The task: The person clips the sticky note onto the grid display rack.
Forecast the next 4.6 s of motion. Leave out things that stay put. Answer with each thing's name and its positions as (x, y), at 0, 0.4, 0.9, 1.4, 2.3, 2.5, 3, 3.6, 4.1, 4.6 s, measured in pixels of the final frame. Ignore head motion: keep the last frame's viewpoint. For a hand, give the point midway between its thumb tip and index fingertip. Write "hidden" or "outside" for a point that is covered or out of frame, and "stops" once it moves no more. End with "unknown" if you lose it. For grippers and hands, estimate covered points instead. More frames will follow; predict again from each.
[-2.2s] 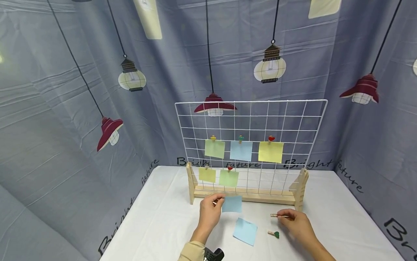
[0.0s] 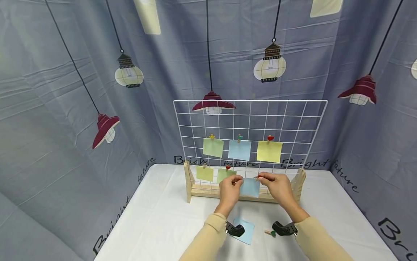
light blue sticky note: (250, 188) (251, 184) (251, 180) stops
wooden clip with red heart: (258, 178) (256, 172) (255, 171) stops
left hand: (248, 179) (249, 176) (249, 173) (249, 173) (245, 177) (246, 178) (246, 185) (242, 195) (230, 200) (237, 208)
right hand: (264, 176) (263, 172) (261, 170) (259, 169) (264, 171) (263, 175) (264, 184) (267, 195) (278, 203) (284, 210)

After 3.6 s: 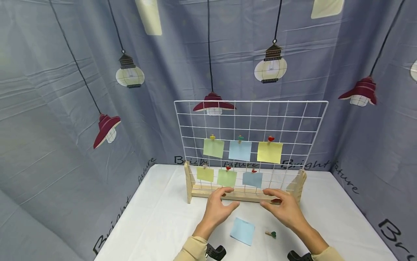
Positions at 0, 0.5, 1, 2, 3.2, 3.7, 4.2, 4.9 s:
light blue sticky note: (242, 231) (242, 231) (242, 231) (243, 231) (239, 216) (242, 215) (244, 215) (253, 210)
wooden clip with green heart: (271, 234) (271, 234) (271, 234) (271, 234) (271, 233) (271, 234) (272, 236) (281, 228)
left hand: (242, 196) (230, 201) (237, 209) (244, 225) (237, 209) (241, 208) (242, 208) (250, 201)
right hand: (267, 196) (278, 204) (284, 211) (282, 221) (277, 231) (278, 236) (279, 239) (285, 229)

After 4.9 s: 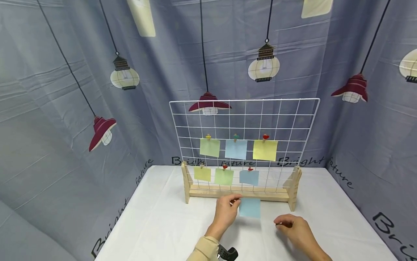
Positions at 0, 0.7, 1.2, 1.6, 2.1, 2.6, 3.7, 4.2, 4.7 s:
light blue sticky note: (250, 207) (261, 203) (267, 195) (271, 189) (274, 183) (274, 181) stops
wooden clip with green heart: (278, 224) (279, 207) (280, 192) (278, 181) (280, 172) (278, 170) stops
left hand: (247, 199) (259, 193) (265, 185) (268, 179) (271, 175) stops
right hand: (281, 225) (286, 205) (287, 189) (286, 180) (288, 171) (286, 169) (281, 168) (281, 168) (281, 171)

